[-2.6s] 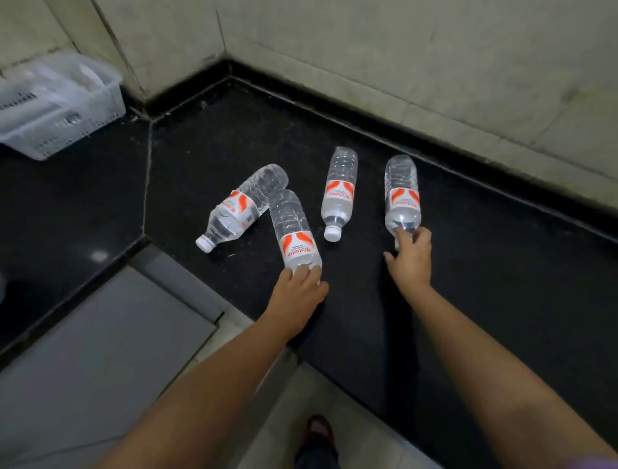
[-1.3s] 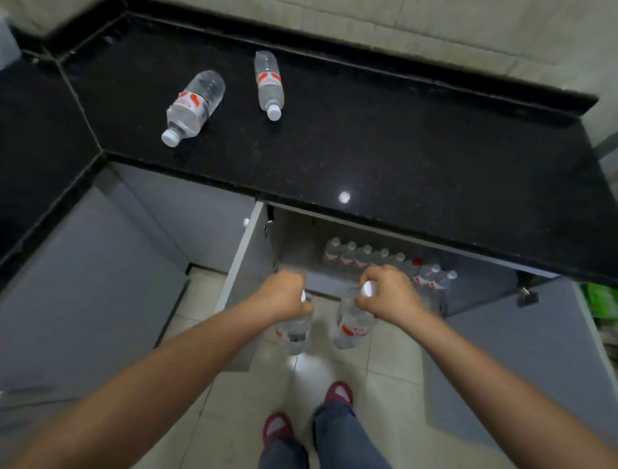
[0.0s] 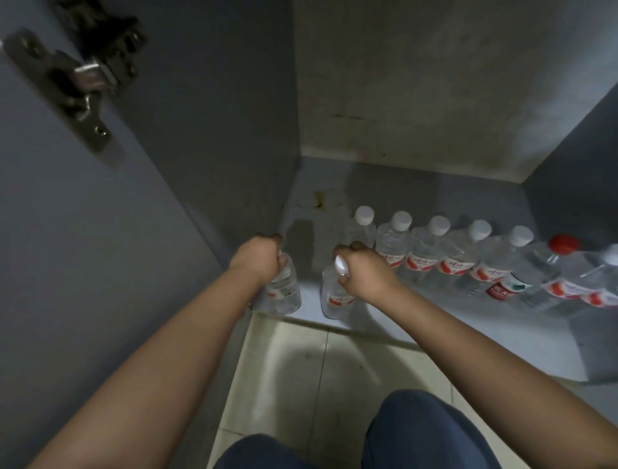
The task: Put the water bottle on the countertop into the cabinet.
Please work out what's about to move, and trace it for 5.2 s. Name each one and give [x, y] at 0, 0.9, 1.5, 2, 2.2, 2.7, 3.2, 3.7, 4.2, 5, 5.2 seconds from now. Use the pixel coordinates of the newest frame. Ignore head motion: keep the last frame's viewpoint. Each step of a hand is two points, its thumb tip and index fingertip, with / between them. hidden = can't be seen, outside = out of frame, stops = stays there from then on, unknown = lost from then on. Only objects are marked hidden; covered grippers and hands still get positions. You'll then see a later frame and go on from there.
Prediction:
clear water bottle with white cap and red-white label: [282, 285] [286, 276] [290, 276] [289, 273] [291, 250] [300, 238] [296, 231] stops
clear water bottle with white cap and red-white label: [337, 291] [340, 291] [323, 267] [326, 245] [325, 244] [324, 242] [324, 235] stops
left hand: [284, 252]/[271, 250] [275, 260]/[280, 247] [281, 251]/[275, 240] [283, 248]/[277, 232] [289, 224]/[285, 209] [298, 210]/[296, 197] [290, 221]/[292, 213] unknown
right hand: [341, 274]/[336, 253] [341, 272]/[344, 254] [320, 239]/[323, 227] [327, 215]/[323, 203] [327, 214]/[323, 193] [319, 241]/[333, 208] [318, 251]/[318, 221] unknown

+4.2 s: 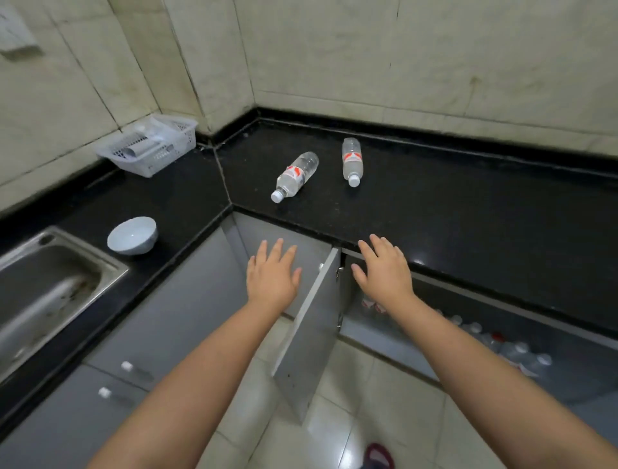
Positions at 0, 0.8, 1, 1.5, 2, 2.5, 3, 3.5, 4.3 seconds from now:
clear water bottle with white cap and red-white label: [295, 176] [296, 183] [295, 185] [313, 170] [380, 271] [453, 362] [476, 382] [475, 382] [487, 380]
clear water bottle with white cap and red-white label: [352, 161] [354, 169] [354, 170] [368, 177] [427, 276] [511, 400] [524, 413] [509, 399] [522, 384]
left hand: [298, 264]/[291, 239] [287, 199]/[278, 192] [281, 196]/[275, 193] [316, 169]/[316, 162] [399, 242]/[382, 236] [467, 351]/[467, 333] [484, 379]/[477, 366] [485, 375]/[479, 365] [497, 370]/[491, 362]
right hand: [356, 276]/[365, 251] [349, 187]/[350, 177] [352, 196]/[351, 187] [381, 183]/[379, 177] [445, 259]/[444, 248] [539, 393]/[524, 373] [535, 414]/[522, 397] [525, 396]/[525, 391] [534, 367]/[537, 365]

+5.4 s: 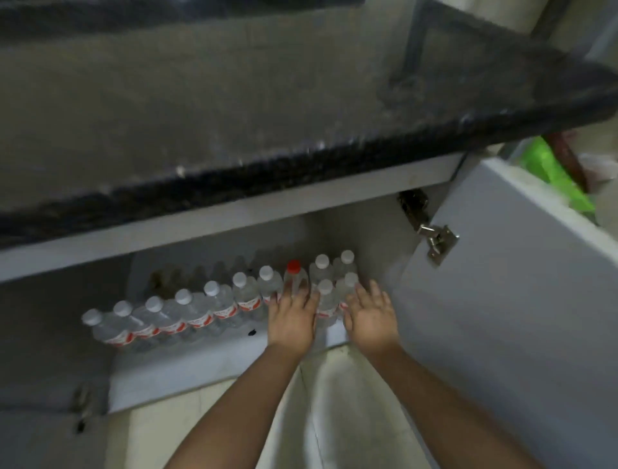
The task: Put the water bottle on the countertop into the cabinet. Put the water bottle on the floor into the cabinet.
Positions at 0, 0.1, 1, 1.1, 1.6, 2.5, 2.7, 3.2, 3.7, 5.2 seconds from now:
clear water bottle with white cap and red-white label: hidden hidden hidden hidden outside [453, 374] [452, 377] [528, 453] outside hidden
clear water bottle with white cap and red-white label: hidden hidden hidden [547, 386] [547, 386] [536, 375] [529, 375] outside hidden outside
left hand: [314, 306]/[319, 281] [316, 323]/[315, 291] unknown
right hand: [346, 327]/[350, 322] [350, 360]/[357, 349] unknown

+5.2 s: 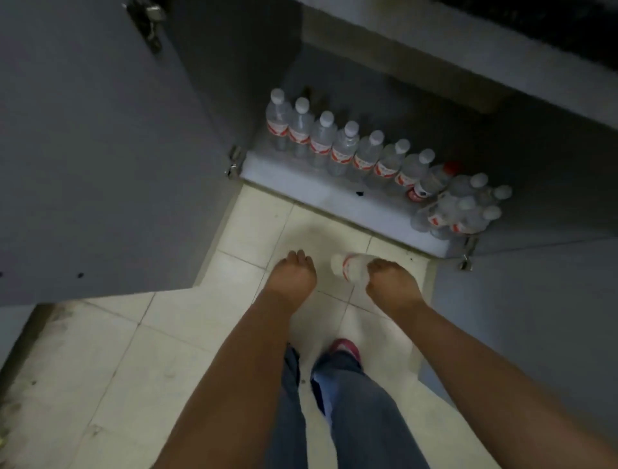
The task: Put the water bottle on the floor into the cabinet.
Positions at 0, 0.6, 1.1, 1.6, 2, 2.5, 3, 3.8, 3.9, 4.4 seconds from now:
clear water bottle with white cap and red-white label: hidden [368, 202] [379, 201] [384, 191] [379, 196] [380, 196] [385, 199] [386, 204] [386, 204] [397, 201]
clear water bottle with white cap and red-white label: [353, 268] [409, 219] [410, 217] [419, 213] [411, 221] [412, 219] [420, 220] [420, 220] [420, 221] [424, 212]
left hand: [291, 291]/[288, 300] [374, 188]/[376, 182] [391, 183]/[413, 159] [392, 177]/[417, 157] [385, 179]/[406, 162] [388, 184]/[403, 165] [398, 185]/[407, 175] [392, 192]/[402, 179] [397, 193]/[402, 178] [415, 185]/[416, 171]
right hand: [391, 313]/[378, 300] [420, 208]/[425, 201] [420, 203]/[427, 187] [427, 198]/[441, 191] [428, 211]/[416, 196] [428, 206]/[424, 192] [429, 201]/[426, 185] [428, 201]/[427, 182] [429, 202]/[434, 185] [438, 195]/[438, 187]

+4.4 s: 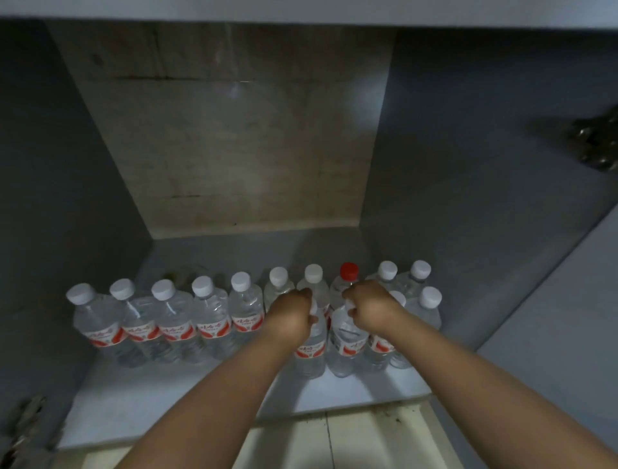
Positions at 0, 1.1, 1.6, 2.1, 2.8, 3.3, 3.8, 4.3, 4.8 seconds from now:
left hand: [315, 310]/[306, 293] [231, 377]/[234, 329] [233, 422]/[231, 368] unknown
right hand: [351, 306]/[346, 298] [340, 302]/[338, 296] [367, 334]/[343, 298] unknown

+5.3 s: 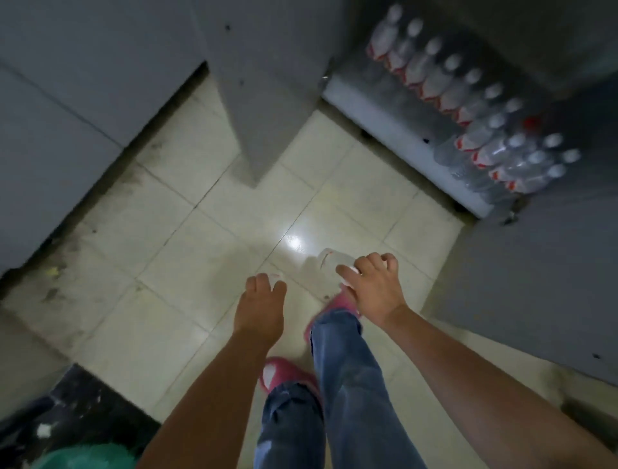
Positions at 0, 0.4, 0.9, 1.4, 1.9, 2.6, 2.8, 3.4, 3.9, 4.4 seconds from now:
clear water bottle with white cap and red-white label: [273, 284] [391, 206] [420, 132] [421, 124] [420, 123] [423, 122] [424, 122] [424, 124] [440, 119] [465, 105]
clear water bottle with white cap and red-white label: [338, 265] [452, 227] [450, 151] [441, 139] [447, 143] [445, 136] [447, 138] [453, 134] [454, 134] [480, 119]
left hand: [268, 306]/[277, 279] [388, 211]/[394, 194] [426, 129]/[429, 117] [440, 107]/[448, 93] [436, 106]/[447, 89] [439, 103]/[453, 78] [440, 103]/[453, 78] [438, 108]/[440, 95] [454, 103]/[460, 88] [460, 102]/[475, 85]
right hand: [353, 303]/[347, 283] [445, 251]/[453, 239] [460, 141]/[470, 136] [453, 117]/[463, 115] [460, 132]/[457, 114] [455, 121]/[461, 120] [463, 118]/[465, 117] [473, 113]/[474, 108] [472, 112]/[474, 98] [495, 119]/[510, 98]

